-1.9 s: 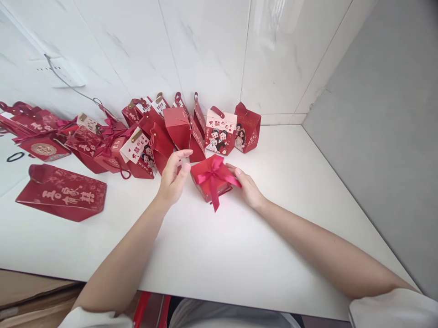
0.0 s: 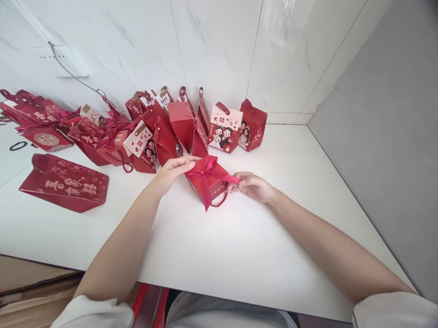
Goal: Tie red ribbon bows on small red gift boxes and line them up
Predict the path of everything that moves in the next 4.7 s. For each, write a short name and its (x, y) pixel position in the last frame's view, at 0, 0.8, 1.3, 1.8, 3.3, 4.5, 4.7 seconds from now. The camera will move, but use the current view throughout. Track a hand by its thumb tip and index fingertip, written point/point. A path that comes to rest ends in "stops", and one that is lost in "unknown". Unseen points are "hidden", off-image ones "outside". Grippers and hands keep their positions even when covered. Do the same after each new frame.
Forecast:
red gift box with bright pink-red bow: (207, 180) (213, 194) (214, 202) (216, 201) (213, 197) (215, 191) (214, 191)
left hand: (197, 163)/(199, 169) (206, 176)/(198, 192) (208, 175)/(202, 190) (211, 184)/(211, 179) (211, 173)/(214, 174) (211, 170)/(217, 169) (209, 170)/(217, 170)
right hand: (238, 185)/(238, 188) (240, 167)/(232, 172) (241, 174)/(228, 184) (237, 177)/(226, 181) (238, 185)/(225, 176) (226, 204)/(212, 184) (227, 204)/(212, 185)

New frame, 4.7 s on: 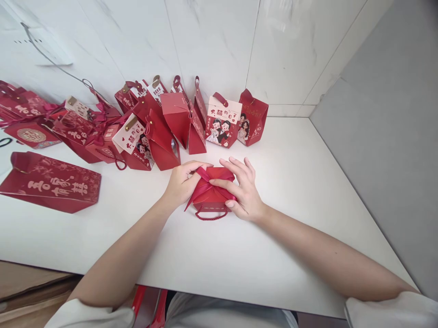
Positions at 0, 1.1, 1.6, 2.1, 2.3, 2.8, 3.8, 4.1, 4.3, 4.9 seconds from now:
red gift box with bright pink-red bow: (211, 190) (211, 186) (213, 186) (211, 181) (210, 181) (211, 182) (213, 175) (209, 166) (202, 161) (201, 159)
left hand: (206, 167)/(214, 167) (200, 164)/(207, 164) (201, 168)/(207, 167) (198, 160)/(203, 160) (198, 160)/(204, 161) (200, 161)/(206, 160) (214, 174)/(205, 150) (209, 166)/(194, 147) (203, 161)/(187, 145) (203, 161)/(182, 141)
right hand: (225, 205)/(210, 183) (230, 199)/(221, 178) (225, 191)/(221, 166) (222, 191)/(224, 161) (220, 190)/(221, 165) (218, 198)/(229, 152) (220, 191)/(233, 156) (218, 192)/(231, 155) (225, 179)/(227, 175) (224, 176)/(224, 179)

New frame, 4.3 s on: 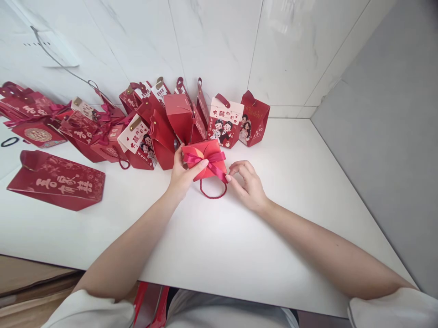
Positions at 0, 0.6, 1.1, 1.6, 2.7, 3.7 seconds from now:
red gift box with bright pink-red bow: (205, 160) (203, 159) (201, 157) (215, 168) (208, 162) (200, 186)
left hand: (206, 160)/(190, 145) (205, 161)/(185, 141) (204, 159)/(184, 143) (215, 170)/(195, 148) (206, 162)/(195, 145) (211, 205)/(213, 166)
right hand: (227, 178)/(229, 175) (226, 176)/(226, 179) (224, 183)/(225, 190) (215, 206)/(218, 208) (224, 187)/(231, 160) (228, 177)/(230, 159)

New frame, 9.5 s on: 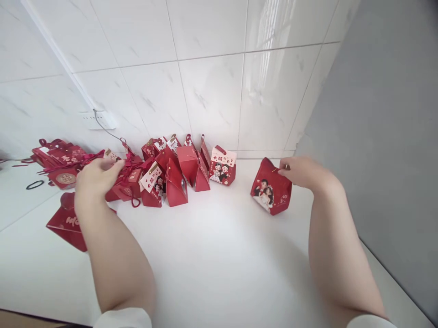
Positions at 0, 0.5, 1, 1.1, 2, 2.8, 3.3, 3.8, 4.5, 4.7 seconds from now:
dark red gift box with couple photo: (272, 188) (244, 156) stops
red gift box with dark red bow and cream label: (127, 185) (127, 182) (151, 176) (163, 173) (221, 211) (230, 218) (227, 219) (222, 213) (221, 204) (219, 213)
left hand: (131, 162)/(121, 163) (146, 174)/(116, 181) unknown
right hand: (279, 173)/(281, 176) (256, 179)/(254, 173) (259, 176)/(255, 168) (258, 180)/(251, 169) (230, 191)/(223, 190) (241, 191)/(231, 189) (240, 197)/(235, 195) (241, 197)/(240, 200) (210, 239)/(207, 227) (223, 219)/(220, 215)

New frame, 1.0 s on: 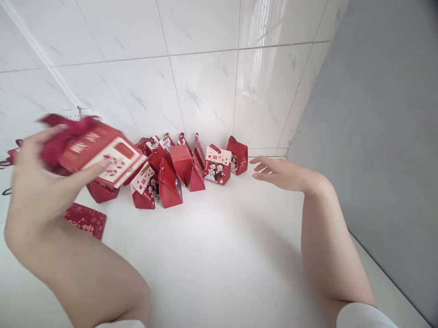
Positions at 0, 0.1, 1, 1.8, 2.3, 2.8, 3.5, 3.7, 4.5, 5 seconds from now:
red gift box with dark red bow and cream label: (143, 178) (155, 174) (217, 211) (226, 218) (224, 220) (218, 213) (217, 205) (216, 214) (218, 211) (223, 214)
right hand: (255, 175)/(250, 167) (254, 179)/(246, 168) (226, 191)/(218, 190) (237, 190)/(227, 189) (236, 197)/(231, 195) (237, 197)/(236, 200) (207, 241)/(203, 229) (220, 221)/(216, 216) (238, 200)/(236, 203) (242, 202)/(233, 210)

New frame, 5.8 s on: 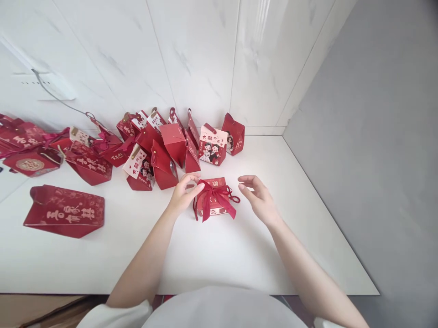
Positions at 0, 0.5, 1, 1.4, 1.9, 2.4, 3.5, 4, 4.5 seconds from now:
left hand: (203, 184)/(198, 186) (203, 186)/(202, 190) (197, 189)/(202, 183) (201, 191)/(208, 187) (204, 188)/(201, 195) (198, 183)/(199, 184) (207, 192)/(207, 193) stops
right hand: (239, 185)/(238, 183) (227, 175)/(221, 186) (225, 187)/(218, 179) (224, 189)/(216, 186) (215, 197)/(212, 181) (212, 201)/(218, 176) (207, 209)/(207, 212) (207, 214)/(206, 217) (209, 218)/(208, 223)

